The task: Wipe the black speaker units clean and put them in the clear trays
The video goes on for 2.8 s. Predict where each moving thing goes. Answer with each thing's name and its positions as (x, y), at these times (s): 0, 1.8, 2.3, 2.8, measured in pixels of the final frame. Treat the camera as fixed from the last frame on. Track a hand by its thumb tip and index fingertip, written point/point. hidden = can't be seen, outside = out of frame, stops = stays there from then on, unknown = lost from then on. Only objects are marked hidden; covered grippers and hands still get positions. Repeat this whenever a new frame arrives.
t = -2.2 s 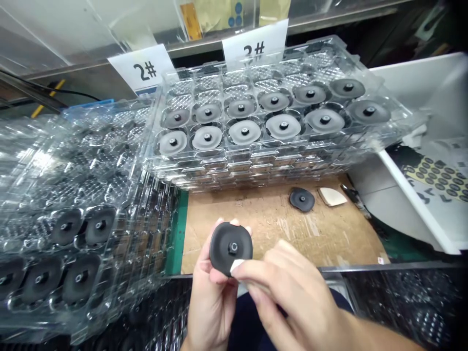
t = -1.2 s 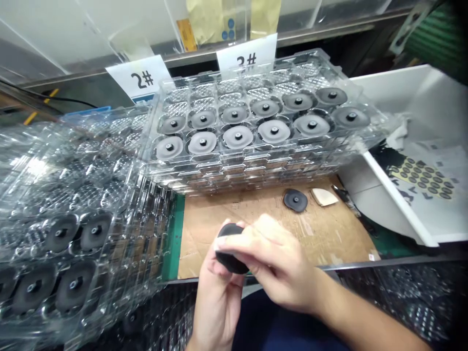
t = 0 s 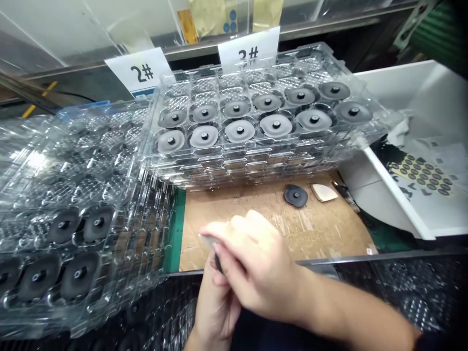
black speaker unit: (219, 261) hidden (220, 270) (214, 252)
white wedge sponge: (209, 241) (211, 255) (226, 237) (236, 225)
right hand: (229, 261)/(210, 246) (242, 264)/(219, 264) (227, 248)/(209, 245) (243, 230)/(231, 219)

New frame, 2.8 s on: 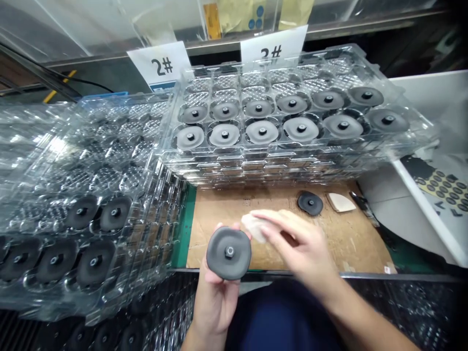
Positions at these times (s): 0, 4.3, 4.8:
black speaker unit: (229, 253) (233, 264) (255, 276)
left hand: (219, 262)/(221, 228) (225, 261)/(232, 268) (236, 276)/(252, 287)
right hand: (261, 233)/(248, 220) (287, 288)/(268, 264) (265, 270)/(267, 291)

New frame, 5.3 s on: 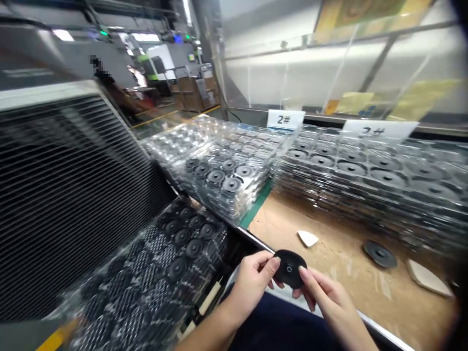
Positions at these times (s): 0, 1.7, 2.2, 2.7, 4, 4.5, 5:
black speaker unit: hidden outside outside outside (298, 198) (326, 202) (341, 247)
white wedge sponge: (308, 238) (308, 238) (308, 238) (308, 238) (291, 209) (328, 220) (334, 222)
right hand: (298, 271)/(291, 294) outside outside outside (298, 206)/(290, 197) (338, 221)/(325, 211) (345, 233)/(330, 228)

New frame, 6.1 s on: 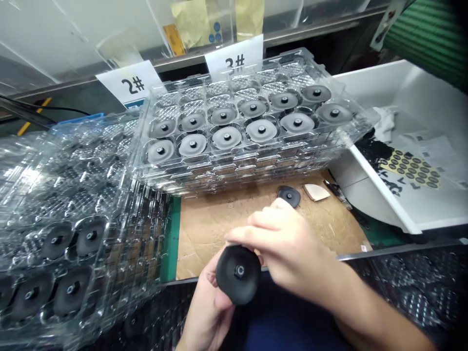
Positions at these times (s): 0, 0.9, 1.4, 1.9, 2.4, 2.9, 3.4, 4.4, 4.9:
black speaker unit: hidden (196, 258) (199, 261) (217, 271) (232, 263) (228, 262) (224, 261) (222, 271) (228, 289)
white wedge sponge: (238, 244) (229, 243) (182, 262) (212, 238) (274, 232) (210, 291) (240, 265) (236, 267) (247, 235)
right hand: (236, 265)/(218, 268) (238, 242)/(232, 240) (193, 274)/(180, 272) (243, 235)/(222, 238) (277, 236)/(266, 228) (246, 287)/(220, 296) (258, 270)/(232, 266) (248, 275)/(227, 272) (254, 235)/(242, 231)

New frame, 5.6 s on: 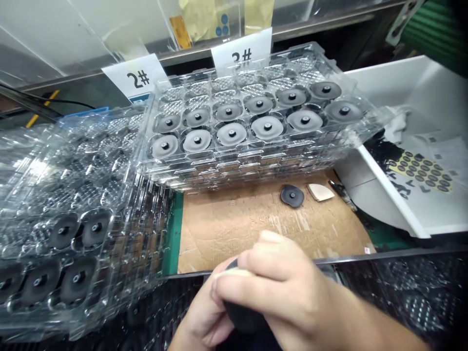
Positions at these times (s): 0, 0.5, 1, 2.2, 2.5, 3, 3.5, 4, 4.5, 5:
black speaker unit: (244, 300) (234, 261) (228, 255) (220, 242) (221, 241) (223, 245) (225, 249) (219, 248) (212, 237) (221, 241)
white wedge sponge: (233, 274) (296, 248) (207, 267) (244, 223) (253, 228) (203, 235) (244, 247) (230, 264) (255, 230) (210, 263)
left hand: (247, 280)/(262, 257) (235, 273)/(228, 231) (226, 260)/(223, 231) (204, 251)/(210, 224) (207, 249)/(211, 224) (224, 253)/(225, 229) (209, 252)/(214, 224) (213, 252)/(210, 225) (198, 246)/(196, 221) (214, 248)/(213, 224)
right hand: (257, 286)/(231, 293) (290, 248)/(278, 229) (234, 283)/(209, 270) (244, 222)/(235, 220) (254, 227)/(247, 222) (218, 248)/(205, 236) (252, 258)/(236, 249) (242, 263)/(226, 257) (254, 225)/(247, 223) (221, 263)/(201, 253)

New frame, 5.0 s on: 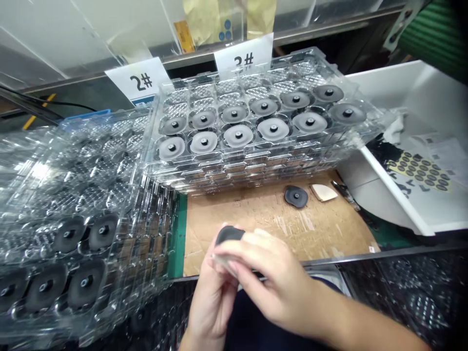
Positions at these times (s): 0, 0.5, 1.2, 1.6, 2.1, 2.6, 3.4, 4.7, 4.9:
black speaker unit: (230, 242) (229, 243) (221, 236) (222, 246) (219, 253) (222, 262) outside (230, 270) (223, 263)
white wedge sponge: (224, 263) (263, 236) (261, 223) (243, 275) (247, 230) (252, 254) (303, 304) (243, 229) (237, 221)
left hand: (224, 248)/(221, 225) (215, 248)/(210, 219) (210, 247)/(209, 221) (222, 254)/(211, 225) (198, 263)/(201, 229) (213, 280)/(208, 236) outside/(205, 308) (210, 276)/(229, 243) (198, 277)/(226, 238)
right hand: (236, 263)/(215, 253) (266, 232)/(253, 228) (261, 232)/(253, 220) (252, 272)/(235, 260) (257, 247)/(240, 242) (259, 276)/(242, 268) (306, 279)/(286, 276) (227, 245)/(211, 253) (238, 219)/(229, 217)

